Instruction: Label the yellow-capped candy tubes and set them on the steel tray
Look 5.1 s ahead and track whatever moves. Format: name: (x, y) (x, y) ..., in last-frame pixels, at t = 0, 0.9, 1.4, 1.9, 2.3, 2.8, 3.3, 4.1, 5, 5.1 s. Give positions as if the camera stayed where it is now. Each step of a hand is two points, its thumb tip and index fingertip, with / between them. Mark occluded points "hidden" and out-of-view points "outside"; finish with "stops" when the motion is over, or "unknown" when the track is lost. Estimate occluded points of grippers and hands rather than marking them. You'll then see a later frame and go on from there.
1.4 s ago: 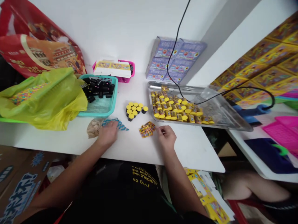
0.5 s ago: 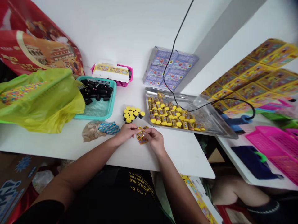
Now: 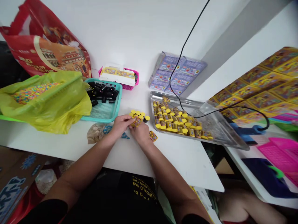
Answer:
yellow-capped black candy tube: (138, 125) (146, 125) (145, 124) (142, 126) (140, 127) (139, 128) (139, 129) (137, 126) stops
yellow printed label: (135, 123) (141, 127) (141, 128) (140, 130) (139, 130) (138, 131) (137, 132) (136, 128) (134, 123) (134, 123)
left hand: (135, 118)/(133, 122) (143, 129)/(137, 129) (143, 128)/(140, 130) (142, 126)/(141, 126) (141, 125)/(139, 126) (142, 126)/(138, 127) (142, 126)/(138, 128) (137, 121)/(139, 122) (134, 118)/(135, 119) (135, 119)/(136, 119)
right hand: (131, 124)/(133, 121) (149, 122)/(152, 122) (147, 122)/(150, 121) (145, 123)/(148, 124) (143, 123)/(147, 124) (144, 123)/(146, 122) (143, 123)/(141, 123) (140, 125)/(140, 122) (136, 128)/(136, 122) (136, 129)/(137, 120)

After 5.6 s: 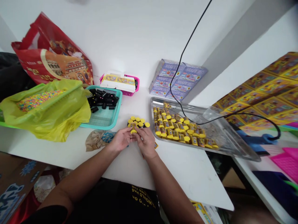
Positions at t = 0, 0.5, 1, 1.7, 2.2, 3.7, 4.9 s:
left hand: (133, 126)/(136, 127) (134, 126)/(137, 127) (134, 126)/(135, 127) (134, 126)/(135, 128) (135, 128)/(137, 131) (136, 129)/(135, 130) (143, 142)/(142, 145)

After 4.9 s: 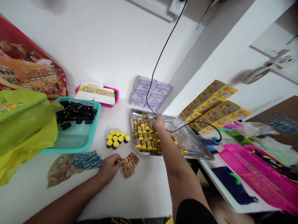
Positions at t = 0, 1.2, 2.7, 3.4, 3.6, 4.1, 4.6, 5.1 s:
yellow-capped black candy tube: (115, 145) (115, 145) (115, 145) (120, 147) (122, 147) (127, 148) (123, 150) (122, 149)
yellow printed label: hidden hidden (125, 159) (111, 146) (112, 150) (118, 151) (117, 152) (118, 156)
left hand: (124, 160)/(122, 164) (114, 162)/(112, 156) (126, 157)/(122, 160) (113, 143)/(109, 145) (117, 147)/(110, 148) (120, 154)/(114, 153) (121, 155)/(119, 153) (121, 151)/(119, 151)

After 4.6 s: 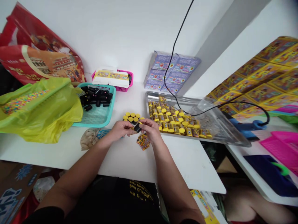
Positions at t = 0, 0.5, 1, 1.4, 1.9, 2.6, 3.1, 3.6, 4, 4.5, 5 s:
yellow-capped black candy tube: (138, 128) (137, 127) (134, 128) (134, 129) (133, 127) (134, 128) (133, 133) (133, 127) (133, 127) (135, 126) (132, 126)
left hand: (136, 132)/(134, 131) (136, 128)/(134, 129) (135, 126)/(132, 128) (135, 127)/(132, 129) (134, 124)/(131, 128) (136, 124)/(131, 129) (135, 124)/(133, 131) (133, 125)/(133, 125) (132, 124)/(134, 125) (130, 121)/(134, 124) (130, 123)/(131, 120)
right hand: (139, 125)/(139, 123) (137, 126)/(140, 124) (134, 130)/(136, 127) (134, 131)/(136, 127) (133, 128)/(135, 126) (136, 122)/(135, 129) (137, 124)/(135, 129) (138, 124)/(136, 121) (135, 126)/(134, 122) (135, 127)/(137, 121) (133, 128)/(133, 123)

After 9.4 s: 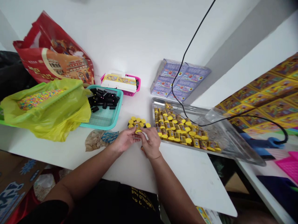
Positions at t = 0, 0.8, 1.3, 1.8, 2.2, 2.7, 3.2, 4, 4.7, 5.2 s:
yellow-capped black candy tube: (138, 129) (137, 130) (138, 130) (138, 127) (136, 130) (135, 130) (139, 134) (138, 136) (139, 132) (137, 129)
left hand: (137, 126)/(139, 128) (138, 126)/(138, 128) (138, 127)/(139, 129) (140, 130)/(139, 125) (137, 126)/(133, 127) (137, 126)/(133, 124) (141, 132)/(139, 124) (140, 133)/(141, 126) (139, 129)/(140, 126) (136, 125)/(139, 125)
right hand: (141, 133)/(140, 130) (138, 133)/(137, 130) (140, 134)/(138, 130) (140, 134)/(140, 133) (137, 135)/(139, 129) (138, 134)/(139, 132) (137, 140)/(141, 128) (137, 140)/(140, 130) (136, 137)/(141, 128) (140, 135)/(140, 130)

